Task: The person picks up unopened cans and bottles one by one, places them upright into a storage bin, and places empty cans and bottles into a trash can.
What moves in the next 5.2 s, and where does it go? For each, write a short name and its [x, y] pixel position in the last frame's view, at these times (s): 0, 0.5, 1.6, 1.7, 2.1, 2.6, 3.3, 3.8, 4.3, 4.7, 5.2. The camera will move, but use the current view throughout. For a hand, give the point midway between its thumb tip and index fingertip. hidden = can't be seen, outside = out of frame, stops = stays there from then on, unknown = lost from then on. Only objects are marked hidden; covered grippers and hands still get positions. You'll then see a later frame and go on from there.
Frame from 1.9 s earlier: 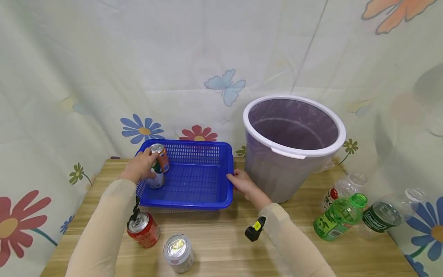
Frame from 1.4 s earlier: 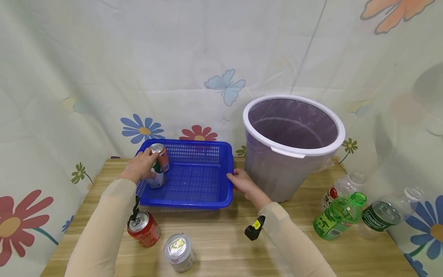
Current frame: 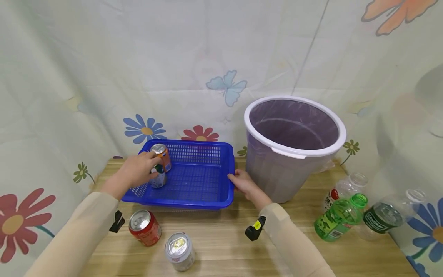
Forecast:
left hand: [165, 168] [162, 177] [163, 204] [164, 206] [162, 214] [160, 219] [160, 221] stops

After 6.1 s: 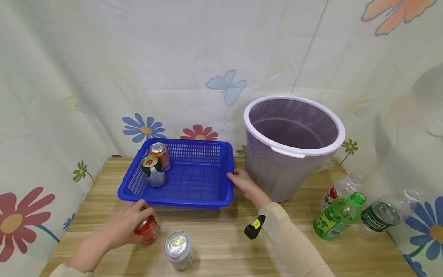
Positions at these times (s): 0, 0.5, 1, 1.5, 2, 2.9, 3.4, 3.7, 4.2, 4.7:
red can: [147, 229] [141, 228] [137, 226] [131, 222] [127, 217] [127, 201] [128, 193] [130, 188] [133, 182] [138, 179]
left hand: [156, 225] [151, 225] [146, 222] [142, 220] [138, 215] [138, 199] [139, 192] [141, 188] [143, 182] [148, 177]

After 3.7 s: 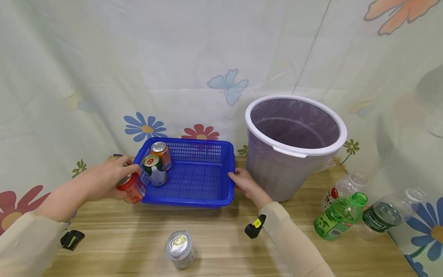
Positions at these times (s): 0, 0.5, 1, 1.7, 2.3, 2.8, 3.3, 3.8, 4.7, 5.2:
red can: [132, 187] [135, 181] [139, 178] [144, 177] [146, 177] [148, 179] [149, 181] [149, 182] stops
left hand: [143, 187] [145, 181] [149, 176] [153, 173] [154, 173] [157, 176] [157, 178] [157, 180] [158, 183] [159, 183]

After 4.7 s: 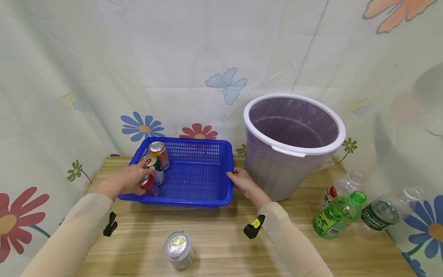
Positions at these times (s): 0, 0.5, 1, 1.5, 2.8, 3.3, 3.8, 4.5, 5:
left hand: [156, 184] [157, 184] [156, 181] [156, 181] [155, 185] [158, 195] [163, 208] [176, 231] [188, 242]

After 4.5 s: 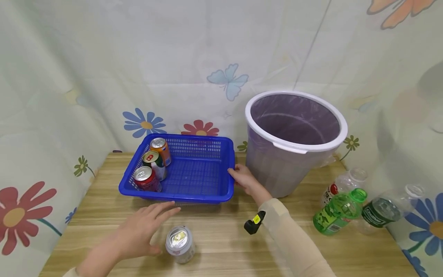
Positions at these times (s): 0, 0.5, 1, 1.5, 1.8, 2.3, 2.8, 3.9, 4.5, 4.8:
silver-white can: [180, 245] [180, 245] [180, 245] [182, 247] [182, 247] [182, 248] [183, 248] [181, 237] [180, 230] [177, 224]
left hand: [177, 226] [189, 237] [194, 241] [192, 245] [191, 244] [191, 244] [192, 244] [188, 236] [186, 231] [184, 226]

